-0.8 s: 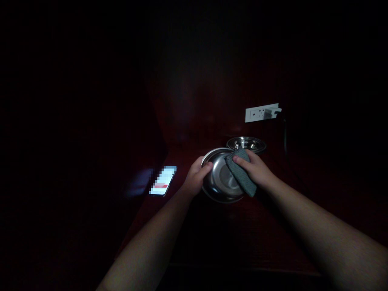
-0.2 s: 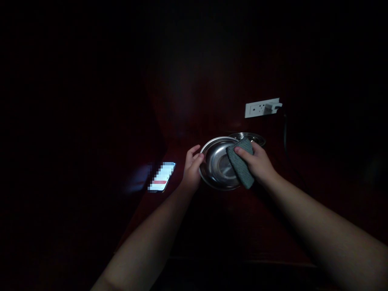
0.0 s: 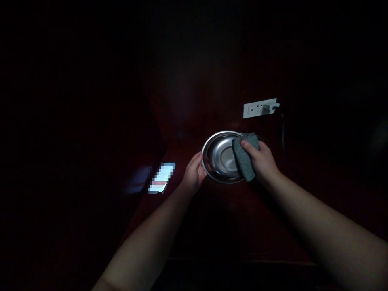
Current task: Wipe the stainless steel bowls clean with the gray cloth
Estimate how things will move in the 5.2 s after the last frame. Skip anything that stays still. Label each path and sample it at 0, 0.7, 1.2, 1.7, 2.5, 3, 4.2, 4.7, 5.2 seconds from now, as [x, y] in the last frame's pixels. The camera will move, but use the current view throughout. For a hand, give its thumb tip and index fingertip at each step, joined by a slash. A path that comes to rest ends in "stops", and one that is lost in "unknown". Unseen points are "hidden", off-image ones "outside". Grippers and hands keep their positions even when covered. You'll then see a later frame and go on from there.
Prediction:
gray cloth: [245, 157] [242, 160] [241, 160] [241, 160] [241, 162] stops
left hand: [205, 155]/[208, 152] [215, 163]/[209, 153] [214, 161]/[209, 155] [213, 161]/[209, 155] [213, 161]/[209, 156] stops
right hand: [242, 143]/[243, 143] [240, 144]/[237, 148] [238, 145]/[235, 149] [238, 146]/[235, 149] [238, 146]/[236, 149] [237, 146]/[235, 149] stops

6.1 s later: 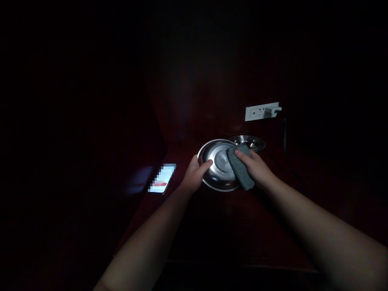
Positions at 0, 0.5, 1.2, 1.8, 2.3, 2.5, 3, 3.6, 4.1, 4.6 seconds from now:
stainless steel bowl: [220, 165] [221, 166] [221, 167] [221, 167] [221, 169] [221, 169] [222, 169] [222, 171] [223, 173] [224, 175]

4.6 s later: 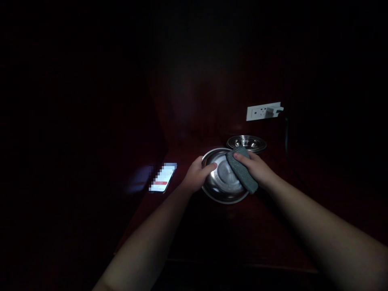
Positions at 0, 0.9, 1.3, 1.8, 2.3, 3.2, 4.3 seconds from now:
stainless steel bowl: [225, 175] [224, 176] [224, 176] [223, 175] [224, 166] [223, 171] [224, 180]
left hand: [216, 165]/[214, 162] [214, 164]/[211, 161] [213, 163]/[211, 161] [212, 162]/[207, 158] [216, 167]/[209, 159] [214, 164]/[211, 159] [217, 167]/[214, 164]
right hand: [234, 155]/[233, 156] [236, 153]/[233, 155] [238, 154]/[237, 158] [231, 158]/[235, 157] [236, 152]/[241, 152] [233, 156]/[236, 154] [230, 159]/[230, 158]

